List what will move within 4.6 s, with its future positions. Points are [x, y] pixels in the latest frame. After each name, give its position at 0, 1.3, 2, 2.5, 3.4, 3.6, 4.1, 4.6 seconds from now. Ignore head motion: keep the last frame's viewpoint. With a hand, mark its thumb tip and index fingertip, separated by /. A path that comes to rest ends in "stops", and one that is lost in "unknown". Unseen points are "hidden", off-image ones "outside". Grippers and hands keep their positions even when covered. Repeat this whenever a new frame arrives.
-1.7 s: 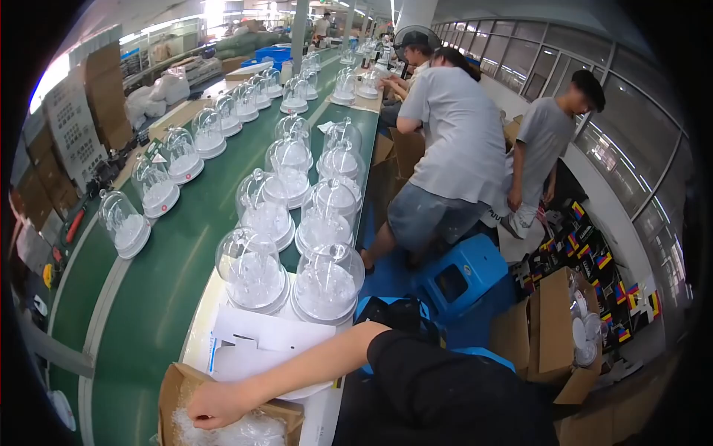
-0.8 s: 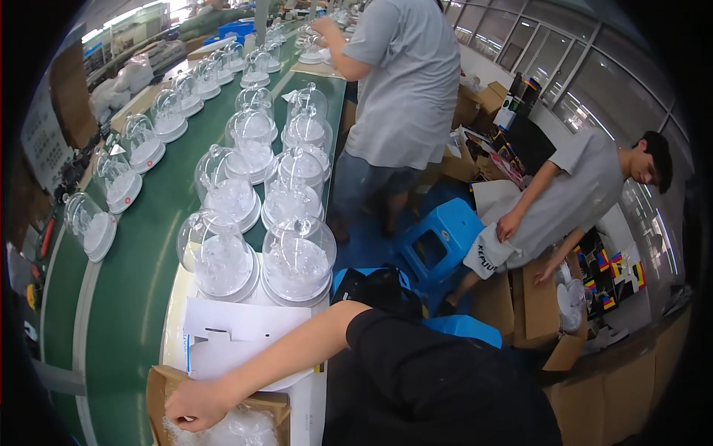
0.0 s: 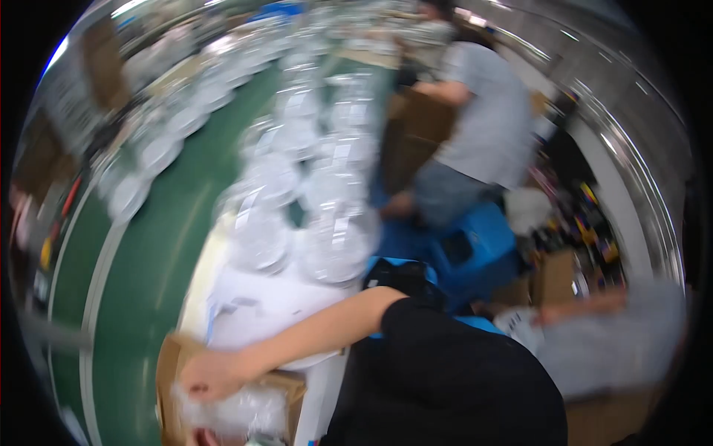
left hand: [207, 432]/[199, 426] [220, 410]/[218, 411] [221, 412]/[217, 412] [226, 414]/[223, 415] [226, 426]/[221, 423] [218, 425]/[213, 425] outside outside
right hand: [199, 399]/[204, 391] [205, 347]/[215, 350] [206, 354]/[216, 357] [210, 360]/[217, 362] [212, 376]/[218, 375] [205, 379]/[223, 376] [206, 374]/[207, 376] [202, 378]/[208, 376]

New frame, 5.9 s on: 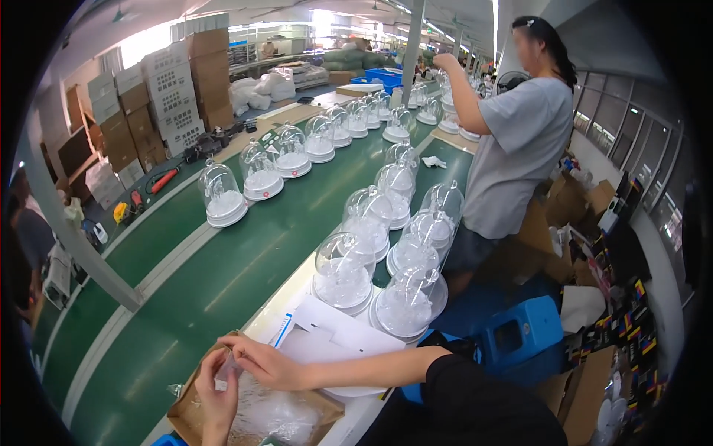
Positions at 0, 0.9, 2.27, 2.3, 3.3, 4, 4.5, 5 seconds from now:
green and white folded hang tag: [226, 365] [203, 364] [237, 351] [237, 351] [246, 367] stops
left hand: [235, 370]/[223, 351] [195, 361]/[194, 355] [239, 361]/[232, 341] [238, 362]/[237, 345] [246, 370]/[242, 355] stops
right hand: [240, 361]/[240, 359] [241, 365]/[244, 365] [249, 358]/[246, 357] [250, 357]/[246, 356] [252, 358]/[250, 352] stops

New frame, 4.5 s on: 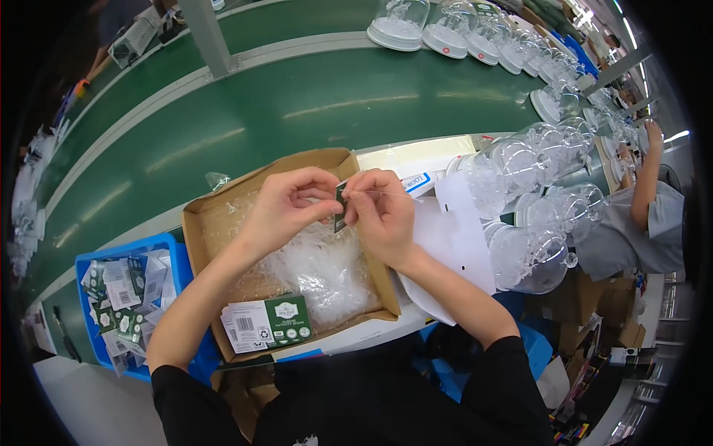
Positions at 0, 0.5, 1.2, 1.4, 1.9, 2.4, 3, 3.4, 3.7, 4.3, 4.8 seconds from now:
green and white folded hang tag: [340, 205] [339, 205] [339, 206] [339, 202] [347, 203] [333, 170] [325, 161] [329, 170] [313, 178] hidden hidden
thin clear plastic tag fastener: [359, 194] [372, 191] [352, 194] [364, 192] [326, 189] [331, 196] [334, 187] [339, 180] [332, 190] [343, 188] [349, 187]
left hand: [336, 205]/[339, 186] [336, 207]/[339, 187] [332, 200]/[339, 186] [323, 189]/[333, 183] [318, 186]/[324, 197] [320, 178]/[329, 176] [313, 171]/[322, 175] [307, 171]/[315, 170] [320, 185]/[330, 180] [334, 195]/[339, 163] [343, 194]/[348, 167]
right hand: [352, 192]/[355, 186] [355, 191]/[359, 185] [342, 196]/[346, 192] [345, 191]/[348, 186] [358, 206]/[353, 201] [340, 203]/[336, 191] [345, 194]/[341, 187] [351, 186]/[347, 176] [343, 196]/[336, 188] [351, 195]/[347, 189] [358, 190]/[353, 188]

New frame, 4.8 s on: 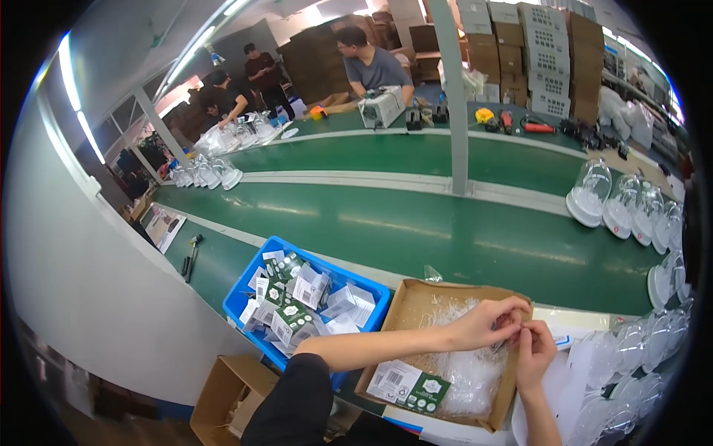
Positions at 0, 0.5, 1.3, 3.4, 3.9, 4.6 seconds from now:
right hand: [523, 330]/[522, 327] [523, 327]/[522, 325] [528, 325]/[525, 321] [507, 329]/[508, 324] stops

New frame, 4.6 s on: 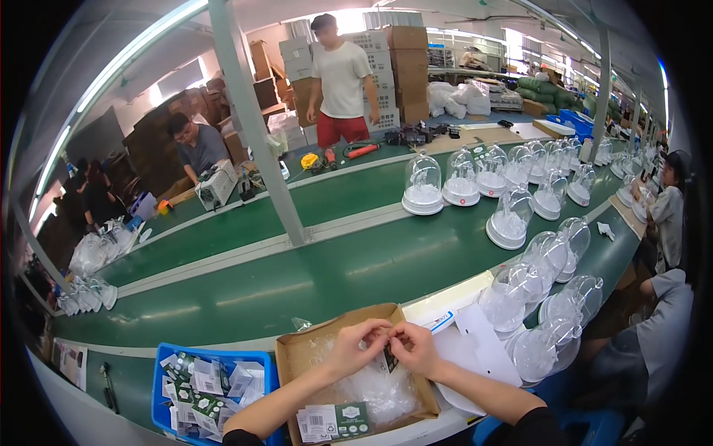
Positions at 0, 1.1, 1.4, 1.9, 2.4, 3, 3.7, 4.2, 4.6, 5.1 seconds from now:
green and white folded hang tag: [388, 358] [388, 363] [387, 363] [376, 357] [376, 355] [380, 344] [383, 339] [378, 343] [374, 345] [369, 357]
thin clear plastic tag fastener: [389, 337] [392, 335] [391, 334] [386, 339] hidden hidden [406, 326] [395, 333] [391, 335] [386, 338]
left hand: [385, 337]/[388, 323] [388, 339]/[392, 325] [388, 338]/[392, 324] [376, 329]/[376, 303] unknown
right hand: [391, 340]/[390, 336] [394, 341]/[393, 338] [393, 341]/[393, 337] [389, 337]/[389, 335] [383, 342]/[384, 339] [386, 341]/[383, 336] [414, 320]/[412, 320] [405, 329]/[402, 327] [401, 331]/[397, 330] [396, 337]/[393, 336]

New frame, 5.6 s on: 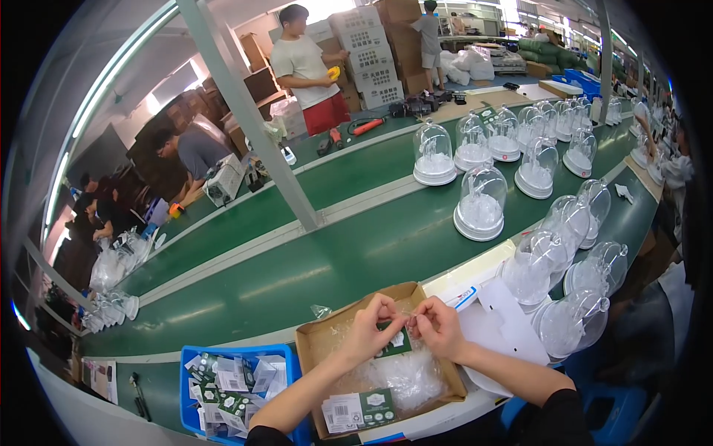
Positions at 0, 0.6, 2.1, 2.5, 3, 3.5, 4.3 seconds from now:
green and white folded hang tag: [392, 342] [394, 342] [399, 296] [442, 207] [440, 199] [426, 204] [424, 210]
thin clear plastic tag fastener: [409, 319] [415, 317] [416, 277] [453, 186] [454, 176] [445, 183] [435, 184]
left hand: [402, 319]/[397, 308] [407, 322]/[410, 312] [408, 280]/[411, 270] [447, 191]/[447, 186] [446, 179]/[446, 173] [441, 184]/[440, 179] [430, 191]/[434, 179]
right hand: [418, 316]/[417, 316] [420, 316]/[421, 315] [424, 270]/[428, 269] [458, 188]/[463, 185] [456, 180]/[462, 178] [449, 187]/[458, 189] [438, 188]/[445, 188]

